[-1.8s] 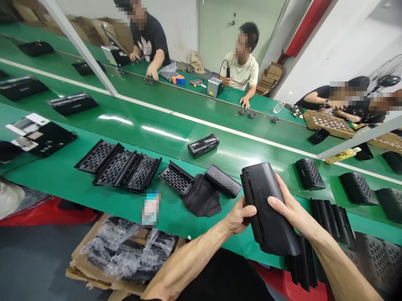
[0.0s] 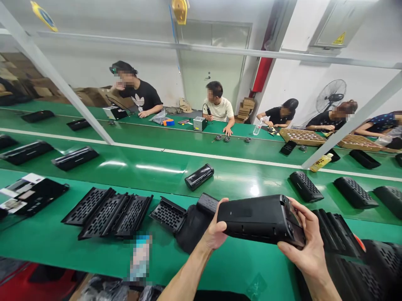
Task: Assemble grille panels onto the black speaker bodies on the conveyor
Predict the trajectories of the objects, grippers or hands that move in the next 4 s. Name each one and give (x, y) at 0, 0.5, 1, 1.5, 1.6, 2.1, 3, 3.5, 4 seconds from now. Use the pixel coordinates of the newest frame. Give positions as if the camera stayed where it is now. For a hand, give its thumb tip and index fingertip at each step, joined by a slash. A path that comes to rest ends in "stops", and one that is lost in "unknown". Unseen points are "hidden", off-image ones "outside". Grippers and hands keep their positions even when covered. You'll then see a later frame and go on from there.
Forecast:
black speaker body: (259, 220) (252, 229) (252, 221) (251, 231) (250, 231) (247, 238) (254, 242) (257, 221) (260, 227)
left hand: (224, 224)/(227, 199) (230, 234)/(224, 200) (229, 221)/(245, 218) (238, 236)/(232, 201) (236, 234)/(231, 203) (232, 227)/(229, 205) (241, 213)/(234, 196) (244, 195)/(239, 180) (247, 192)/(243, 182)
right hand: (279, 237)/(291, 204) (283, 251)/(290, 214) (258, 250)/(279, 205) (271, 247)/(277, 209) (277, 251)/(285, 211) (277, 245)/(278, 222) (274, 233)/(271, 222) (272, 211)/(272, 202) (276, 211)/(276, 205)

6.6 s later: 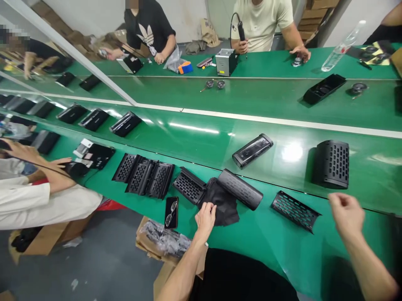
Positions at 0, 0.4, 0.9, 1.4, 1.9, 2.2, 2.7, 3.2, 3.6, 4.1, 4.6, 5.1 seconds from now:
black perforated grille panel: (295, 211) (301, 224) (291, 214) (276, 241) (270, 232) (273, 237) (288, 265) (288, 274) (288, 271) (288, 266) (287, 262) (287, 260)
black mesh fabric sheet: (221, 203) (228, 223) (242, 246) (264, 265) (268, 238) (272, 240) (288, 267) (287, 276) (287, 273) (287, 267) (286, 263) (286, 262)
left hand: (215, 207)/(215, 209) (225, 220)/(219, 224) (249, 248)/(250, 231) (270, 255)/(270, 252) (255, 225)/(256, 217) (258, 226)/(255, 223) (263, 241)/(256, 230) (261, 248)/(256, 235) (260, 246)/(257, 232) (260, 241)/(259, 229) (257, 237)/(258, 225) (256, 235)/(257, 222)

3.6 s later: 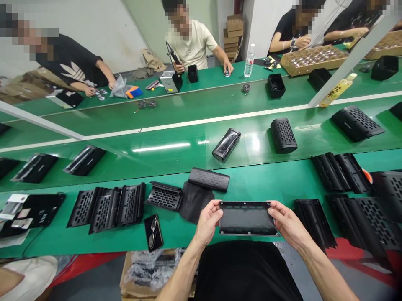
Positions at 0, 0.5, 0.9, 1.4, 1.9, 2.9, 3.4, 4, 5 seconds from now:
black speaker body: (226, 145) (226, 145) (226, 145) (226, 145) (226, 145) (252, 142) (275, 140) (242, 200) (236, 202)
black perforated grille panel: (247, 218) (246, 215) (247, 213) (246, 212) (244, 211) (203, 196) (208, 204) (216, 217) (216, 209)
black mesh fabric sheet: (247, 220) (246, 217) (247, 215) (246, 213) (244, 213) (204, 197) hidden hidden hidden
left hand: (224, 210)/(223, 204) (223, 207)/(224, 200) (222, 206)/(224, 199) (222, 205)/(223, 198) (219, 204)/(221, 196) (191, 183)/(220, 191) unknown
right hand: (268, 208)/(269, 207) (268, 205)/(269, 204) (268, 203)/(268, 202) (266, 203)/(267, 201) (267, 199)/(268, 199) unknown

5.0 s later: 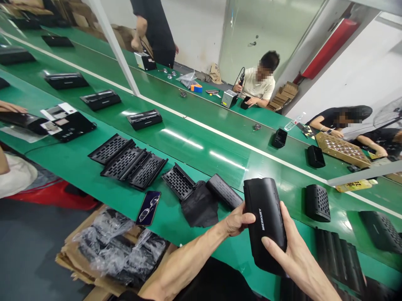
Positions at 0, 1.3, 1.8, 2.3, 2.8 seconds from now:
black speaker body: (265, 224) (303, 226) (286, 228) (283, 230) (273, 237)
black perforated grille panel: (247, 219) (281, 235) (274, 235) (270, 236) (256, 245)
left hand: (256, 219)/(265, 203) (252, 207)/(263, 200) (257, 220)/(254, 195) (252, 224)/(248, 200) (243, 219)/(240, 206)
right hand: (268, 233)/(282, 201) (281, 240)/(308, 213) (281, 245)/(296, 213) (288, 249)/(294, 229) (284, 262)/(277, 240)

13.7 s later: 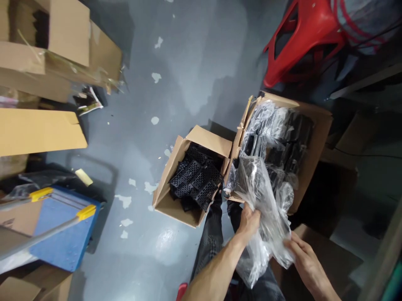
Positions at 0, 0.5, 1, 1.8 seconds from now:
clear plastic bag of grille panels: (263, 205) (262, 205) (274, 210) (228, 196)
left hand: (259, 213)/(258, 199) (246, 206)/(246, 194) (266, 211)/(257, 197) (204, 155)/(204, 152)
right hand: (282, 239)/(279, 238) (292, 194)/(288, 189) (264, 173)/(266, 173) (239, 181)/(238, 181)

